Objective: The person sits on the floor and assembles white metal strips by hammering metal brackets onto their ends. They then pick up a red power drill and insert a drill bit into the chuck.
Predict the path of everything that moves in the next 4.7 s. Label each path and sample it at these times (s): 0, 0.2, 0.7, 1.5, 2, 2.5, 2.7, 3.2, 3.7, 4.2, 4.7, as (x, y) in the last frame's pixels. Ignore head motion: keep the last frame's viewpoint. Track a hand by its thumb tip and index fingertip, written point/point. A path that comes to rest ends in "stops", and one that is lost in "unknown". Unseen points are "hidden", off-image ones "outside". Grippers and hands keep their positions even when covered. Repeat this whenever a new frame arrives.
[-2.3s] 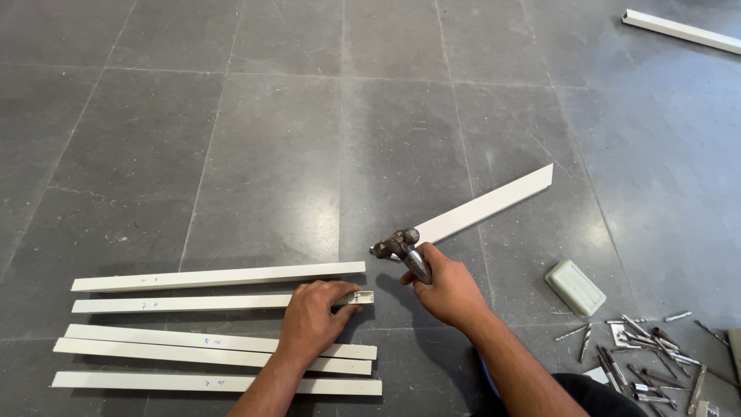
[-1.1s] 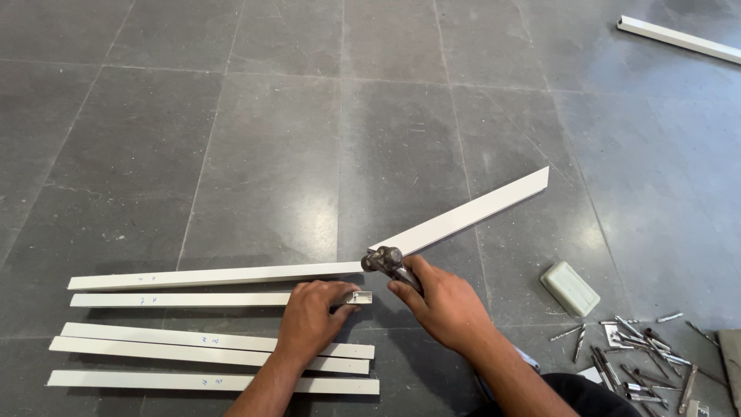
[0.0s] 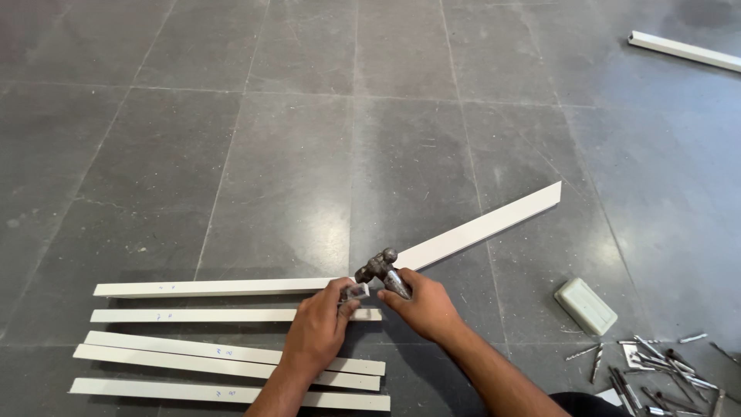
ball-peen hammer: (397, 285) (414, 302) (405, 309) (413, 319) (415, 319) (412, 273) (415, 283) (475, 304) (490, 326) stops
small metal bracket: (355, 292) (345, 301) (350, 296) (359, 294) (363, 296) (365, 296) (365, 296) (355, 286) (374, 304) (416, 299) (414, 303)
white metal strip: (232, 287) (232, 287) (240, 284) (232, 303) (230, 302) (231, 302) (230, 301) (233, 309) (233, 309) (233, 309) (239, 333)
white metal strip: (235, 315) (229, 323) (224, 340) (224, 340) (224, 340) (224, 340) (224, 340) (224, 340) (224, 340) (235, 338) (237, 335)
white metal strip: (229, 394) (229, 394) (229, 394) (229, 394) (229, 394) (229, 394) (229, 394) (229, 394) (229, 394) (238, 393) (231, 377)
left hand: (355, 300)/(348, 287) (345, 308)/(336, 299) (349, 305)/(339, 291) (359, 304)/(355, 287) (362, 308)/(360, 287) (362, 308)/(362, 287) (362, 307)/(360, 287) (357, 295)/(352, 275) (369, 311)/(365, 291) outside/(313, 305) (281, 386)/(310, 307)
right hand: (382, 295)/(395, 287) (383, 292)/(397, 289) (371, 283)/(386, 277) (381, 295)/(390, 276) (394, 294)/(397, 273) (395, 275)/(408, 263) (401, 296)/(415, 288) (439, 304)/(444, 289) (384, 325)/(383, 283) (407, 304)/(417, 267) (370, 338)/(378, 288)

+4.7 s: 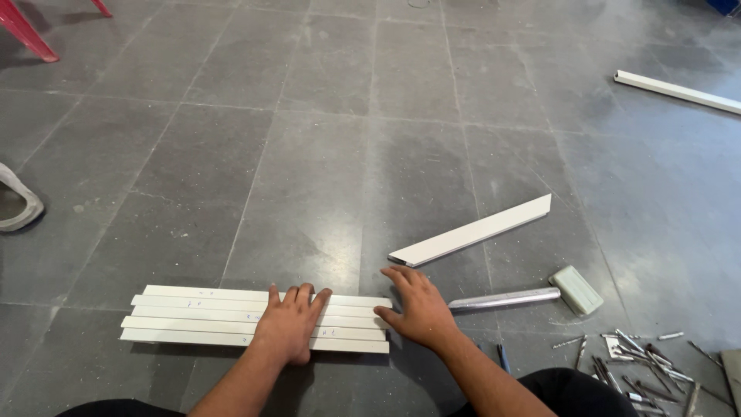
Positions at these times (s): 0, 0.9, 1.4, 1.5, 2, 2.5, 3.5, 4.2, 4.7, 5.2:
ball-peen hammer: (486, 301) (486, 301) (486, 301) (486, 301) (486, 301) (486, 301) (486, 301) (486, 301) (484, 297) (427, 275)
small metal bracket: (417, 277) (413, 278) (413, 278) (413, 278) (413, 278) (410, 279) (362, 308) (368, 320) stops
white metal strip: (266, 297) (250, 293) (271, 316) (260, 317) (258, 323) (252, 323) (248, 326) stops
white metal strip: (261, 306) (250, 284) (274, 306) (265, 307) (261, 313) (255, 312) (248, 313) stops
white metal strip: (261, 316) (251, 275) (276, 296) (267, 296) (262, 302) (257, 302) (249, 300) stops
white metal strip: (255, 328) (254, 264) (279, 285) (270, 285) (265, 290) (260, 290) (251, 289) stops
white metal strip: (255, 341) (256, 255) (280, 276) (271, 275) (266, 280) (260, 281) (253, 279) stops
left hand: (297, 352)/(325, 285) (230, 232)/(209, 274) (333, 310)/(297, 263) (335, 335)/(323, 269) (337, 340)/(324, 269) (333, 343)/(320, 271) (364, 314)/(359, 297) (360, 331)/(359, 313) stops
right hand: (378, 312)/(386, 269) (344, 344)/(345, 274) (362, 324)/(345, 265) (360, 325)/(350, 265) (393, 284)/(394, 265) (415, 276)/(421, 254) (401, 316)/(401, 297) (393, 322)/(389, 321) (454, 311)/(444, 296) (420, 286)/(419, 262)

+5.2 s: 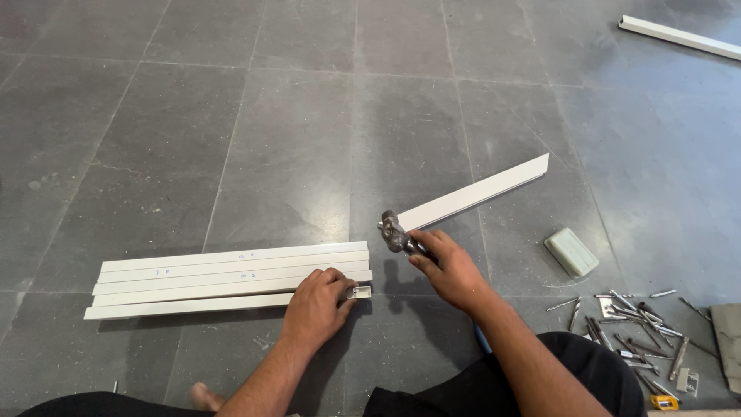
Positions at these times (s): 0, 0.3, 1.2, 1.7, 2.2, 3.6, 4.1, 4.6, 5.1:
ball-peen hammer: (419, 248) (422, 278) (405, 256) (388, 258) (385, 259) (392, 257) (383, 255) (375, 256) (375, 257)
small metal bracket: (359, 292) (359, 295) (360, 296) (355, 276) (353, 275) (352, 273) stops
left hand: (354, 304)/(351, 287) (354, 305)/(351, 288) (357, 306)/(352, 287) (353, 288)/(346, 269) stops
right hand: (412, 258)/(411, 233) (397, 266)/(401, 248) (390, 265)/(406, 253) (375, 280)/(385, 253) (372, 279)/(377, 252) (382, 273)/(378, 243) (369, 271)/(370, 246) (364, 276)/(359, 244) (370, 278)/(362, 246)

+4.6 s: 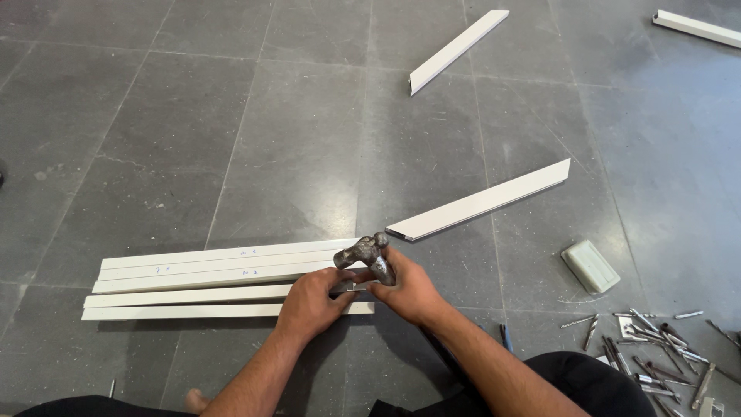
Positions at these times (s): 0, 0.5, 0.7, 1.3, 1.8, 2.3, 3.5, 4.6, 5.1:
ball-peen hammer: (383, 271) (383, 272) (391, 267) (407, 259) (405, 260) (401, 266) (413, 290) (416, 287) (413, 281)
small metal bracket: (353, 286) (352, 286) (357, 285) (358, 284) (358, 285) (358, 287) (359, 294) (362, 272) (361, 272)
right hand: (371, 287)/(367, 253) (377, 290)/(370, 254) (381, 283)/(378, 245) (397, 269)/(395, 234) (395, 272)/(396, 237) (384, 270)/(398, 261) (377, 267)/(394, 260) (386, 266)/(393, 255) (382, 266)/(390, 256)

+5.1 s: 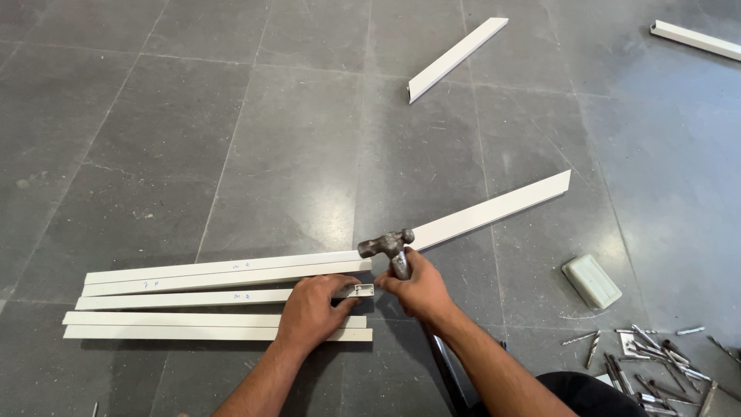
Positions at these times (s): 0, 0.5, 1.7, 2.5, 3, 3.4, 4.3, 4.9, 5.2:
ball-peen hammer: (413, 299) (415, 294) (424, 298) (403, 262) (403, 302) (410, 307) (419, 307) stops
small metal bracket: (360, 290) (360, 291) (359, 294) (349, 276) (347, 290) (351, 278) (358, 283) stops
left hand: (359, 303)/(357, 285) (358, 302)/(357, 285) (358, 307)/(356, 287) (350, 287)/(340, 276) (348, 300)/(339, 290) (353, 289)/(343, 271) (355, 296)/(353, 278) stops
right hand: (382, 283)/(390, 272) (392, 282)/(391, 258) (386, 291)/(402, 279) (382, 272)/(400, 266) (369, 267)/(388, 258) (377, 280)/(392, 268) (395, 274)/(402, 262) (397, 271)/(405, 259) (389, 272)/(397, 261)

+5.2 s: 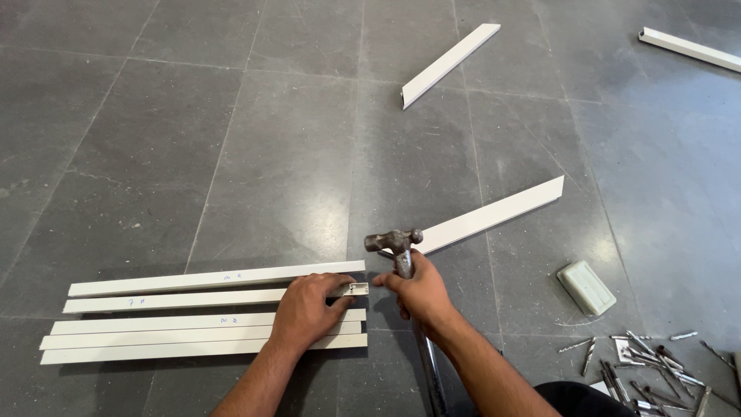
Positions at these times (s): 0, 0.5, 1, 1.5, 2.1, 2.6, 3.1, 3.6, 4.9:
ball-peen hammer: (415, 310) (403, 310) (418, 292) (412, 258) (401, 309) (400, 311) (398, 311) (405, 310) (397, 312)
small metal bracket: (354, 288) (352, 287) (355, 287) (348, 278) (341, 289) (344, 276) stops
left hand: (355, 303)/(352, 282) (354, 301)/(349, 282) (355, 299)/(351, 283) (349, 289)/(343, 271) (339, 296)/(329, 279) (345, 289)/(336, 271) (346, 290)/(343, 268) stops
right hand: (385, 278)/(394, 266) (372, 288)/(376, 267) (385, 286)/(399, 276) (395, 257)/(407, 267) (369, 265)/(386, 259) (368, 281)/(379, 269) (376, 272)/(380, 261) (384, 274)/(386, 263) (374, 293)/(364, 272)

